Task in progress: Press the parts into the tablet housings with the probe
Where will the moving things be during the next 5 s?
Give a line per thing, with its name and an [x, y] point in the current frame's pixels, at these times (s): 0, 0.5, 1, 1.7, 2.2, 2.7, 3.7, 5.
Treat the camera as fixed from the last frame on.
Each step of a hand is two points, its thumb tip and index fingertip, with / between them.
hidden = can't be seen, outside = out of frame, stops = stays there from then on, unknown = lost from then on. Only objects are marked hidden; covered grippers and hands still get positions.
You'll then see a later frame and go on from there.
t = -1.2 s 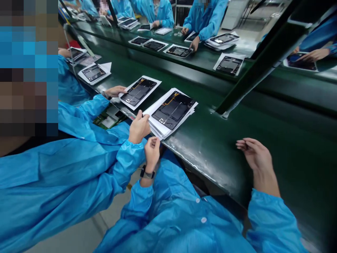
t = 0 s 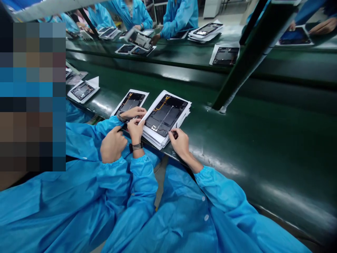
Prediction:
black tablet housing on white sheet: [166, 115] [166, 115] [165, 115] [161, 118] [163, 123] [178, 132] [242, 162] [239, 157]
left hand: [131, 137]/[123, 139] [145, 120]/[142, 122] [144, 122]/[141, 123] [140, 124]/[138, 124] [144, 134]/[143, 130] [156, 150]/[155, 144] [215, 181]/[220, 175] [211, 182]/[220, 176]
right hand: [170, 133]/[170, 133] [170, 135]/[170, 138] [171, 134]/[170, 136] [172, 137]/[173, 136] [177, 137]/[175, 140] [198, 148]/[200, 142] [285, 196]/[278, 190] [224, 177]/[224, 177]

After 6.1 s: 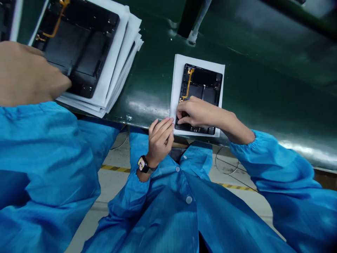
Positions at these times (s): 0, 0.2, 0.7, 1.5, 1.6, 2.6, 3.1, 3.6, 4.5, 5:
left hand: [172, 132]/[178, 126] [171, 132]/[178, 126] [171, 133]/[178, 125] [171, 132]/[178, 124] [171, 133]/[179, 124] [175, 137]/[183, 125] [176, 138]/[183, 124] [171, 139]/[182, 124] [83, 97]/[98, 101] [93, 91]/[107, 99]
right hand: [180, 121]/[182, 121] [179, 122]/[181, 122] [179, 121]/[180, 118] [180, 120]/[188, 118] [181, 119]/[188, 118] [185, 114]/[190, 115] [182, 113]/[188, 114] [175, 111]/[185, 113] [172, 108]/[180, 112] [173, 106]/[180, 110]

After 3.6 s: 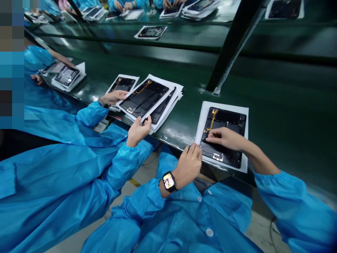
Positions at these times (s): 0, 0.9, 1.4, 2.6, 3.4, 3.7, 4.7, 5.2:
black tablet housing on white sheet: [162, 109] [162, 109] [162, 109] [158, 106] [204, 126] [219, 134] [226, 136] [226, 136]
small black probe: hidden hidden hidden hidden [216, 135] [236, 151] [208, 150] [207, 149]
left hand: [200, 160]/[209, 150] [154, 125]/[159, 127] [160, 123]/[163, 127] [160, 125]/[160, 131] [186, 149]/[182, 144] [204, 157]/[200, 152] [203, 155]/[201, 152] [203, 153]/[203, 153]
right hand: [205, 140]/[212, 143] [203, 138]/[208, 142] [203, 137]/[208, 141] [157, 112]/[164, 115] [214, 134]/[216, 137] [237, 149]/[237, 152] [208, 153]/[215, 155] [209, 152]/[211, 153]

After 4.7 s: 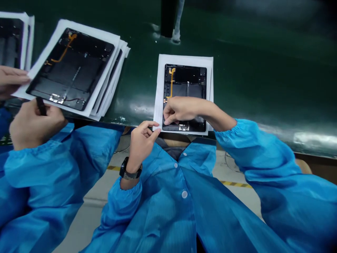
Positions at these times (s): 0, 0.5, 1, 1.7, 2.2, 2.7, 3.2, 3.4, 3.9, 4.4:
small black probe: [164, 121] [164, 120] [164, 121] [167, 115] [175, 109] [176, 108] [180, 107] [182, 107] stops
left hand: [160, 129]/[158, 126] [160, 126]/[161, 126] [161, 125]/[162, 127] [164, 123]/[162, 127] [163, 124]/[161, 129] [164, 125]/[163, 130] [166, 126]/[162, 130] stops
right hand: [166, 124]/[172, 124] [167, 122]/[170, 123] [167, 124]/[172, 117] [168, 123]/[175, 119] [176, 109]/[180, 111] [177, 108]/[181, 112] [182, 106]/[185, 111] [184, 106]/[187, 111] stops

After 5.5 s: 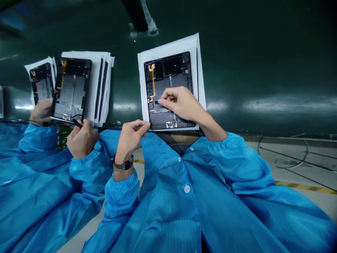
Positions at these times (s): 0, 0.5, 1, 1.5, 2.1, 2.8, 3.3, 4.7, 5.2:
left hand: [151, 124]/[150, 128] [152, 124]/[151, 127] [148, 124]/[150, 128] [149, 125]/[150, 127] [147, 124]/[149, 128] [146, 125]/[147, 127] [143, 125]/[144, 127] [140, 116]/[139, 123] [128, 117]/[131, 119]
right hand: [158, 102]/[164, 106] [158, 101]/[163, 106] [157, 102]/[162, 106] [157, 101]/[162, 105] [160, 103]/[158, 108] [149, 124]/[156, 125] [146, 124]/[152, 126] [182, 101]/[189, 103] [183, 102]/[189, 104]

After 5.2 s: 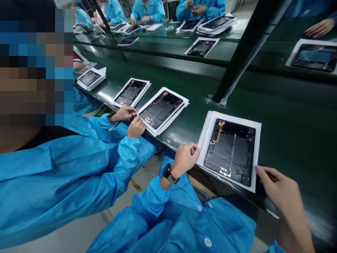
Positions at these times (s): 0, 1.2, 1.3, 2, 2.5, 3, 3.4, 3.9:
black tablet housing on white sheet: [161, 110] [161, 110] [161, 110] [160, 106] [192, 123] [189, 127] [194, 135] [234, 148]
right hand: [255, 168]/[257, 171] [260, 168]/[259, 170] [260, 169]/[258, 170] [272, 166]/[268, 163] [212, 138]/[202, 140] [211, 137]/[205, 143] [216, 143]/[216, 146] [265, 154]/[262, 155]

